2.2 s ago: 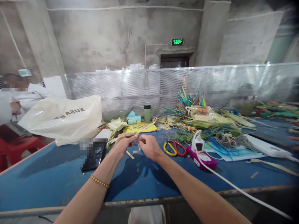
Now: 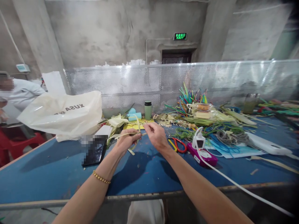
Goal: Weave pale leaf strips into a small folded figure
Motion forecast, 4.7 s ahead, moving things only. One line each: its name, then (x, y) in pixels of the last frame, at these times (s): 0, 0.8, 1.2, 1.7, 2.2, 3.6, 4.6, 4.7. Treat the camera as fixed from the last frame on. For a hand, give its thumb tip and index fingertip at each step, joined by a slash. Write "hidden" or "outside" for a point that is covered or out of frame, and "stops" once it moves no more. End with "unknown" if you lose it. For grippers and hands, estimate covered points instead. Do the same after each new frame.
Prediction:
right hand: (145, 126)/(144, 129) (142, 129)/(144, 130) (143, 129)/(144, 130) (140, 133)/(140, 134) (141, 129)/(142, 132) (141, 130)/(146, 134) stops

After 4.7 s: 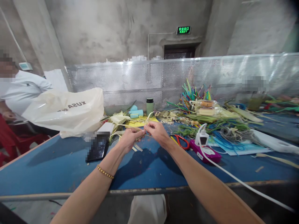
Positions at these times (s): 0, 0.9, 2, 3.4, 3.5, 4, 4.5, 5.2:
left hand: (147, 131)/(146, 135) (143, 130)/(141, 133) (142, 129)/(141, 131) (143, 128)/(141, 130) (143, 128)/(141, 132) (143, 129)/(141, 132) (146, 133)/(144, 134) (147, 133)/(145, 136)
right hand: (144, 126)/(147, 132) (144, 130)/(146, 134) (141, 133)/(144, 137) (143, 129)/(145, 133) stops

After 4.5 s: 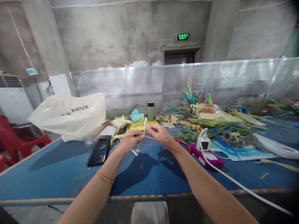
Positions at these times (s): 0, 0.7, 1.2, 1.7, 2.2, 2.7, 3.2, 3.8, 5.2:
left hand: (147, 138)/(145, 139) (148, 138)/(146, 140) (148, 140)/(145, 142) (147, 142)/(145, 144) (149, 139)/(147, 142) (147, 144)/(143, 147) (148, 138)/(146, 141) (150, 138)/(146, 142) (145, 134)/(142, 139)
right hand: (147, 131)/(148, 136) (145, 132)/(148, 137) (146, 132)/(149, 137) (141, 138)/(142, 137) (145, 135)/(144, 136) (143, 138)/(143, 140) (145, 131)/(151, 136) (145, 132)/(151, 136) (144, 137)/(146, 142)

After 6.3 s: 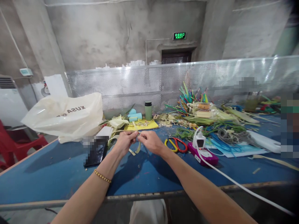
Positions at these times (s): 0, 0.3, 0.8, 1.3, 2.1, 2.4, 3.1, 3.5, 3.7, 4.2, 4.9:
left hand: (140, 132)/(136, 139) (142, 134)/(141, 135) (141, 132)/(137, 140) (141, 132)/(136, 138) (146, 137)/(144, 141) (145, 136)/(144, 140) (144, 136)/(141, 140) (145, 136)/(143, 140) (146, 138)/(142, 143) (146, 140)/(143, 143) (145, 137)/(143, 139)
right hand: (139, 137)/(143, 142) (143, 132)/(144, 137) (141, 134)/(142, 139) (140, 135)/(143, 140) (143, 130)/(145, 136) (143, 130)/(144, 135) (141, 131)/(144, 136) (142, 131)/(146, 135) (142, 132)/(146, 135) (142, 132)/(146, 136) (144, 128)/(147, 135)

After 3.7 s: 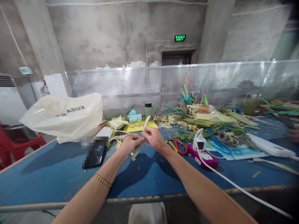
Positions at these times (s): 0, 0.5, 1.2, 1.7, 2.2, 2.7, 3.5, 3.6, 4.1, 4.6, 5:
left hand: (146, 139)/(142, 145) (146, 141)/(143, 144) (145, 139)/(143, 140) (143, 139)/(143, 144) (146, 143)/(144, 147) (147, 144)/(144, 148) (142, 137)/(143, 136) (143, 137)/(143, 136) (143, 136)/(140, 136) (142, 135)/(139, 137) (145, 138)/(144, 140)

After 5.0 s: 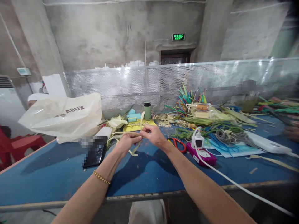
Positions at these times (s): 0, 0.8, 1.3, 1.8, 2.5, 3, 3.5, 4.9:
left hand: (144, 137)/(143, 139) (144, 138)/(143, 143) (145, 138)/(143, 142) (138, 130)/(138, 130) (138, 132)/(136, 138) (137, 132)/(134, 139) (138, 132)/(134, 139) (140, 137)/(136, 144)
right hand: (140, 132)/(143, 135) (140, 132)/(144, 135) (141, 132)/(143, 135) (137, 134)/(137, 138) (138, 137)/(138, 143) (138, 138)/(138, 143) (140, 131)/(140, 136) (141, 135)/(141, 137)

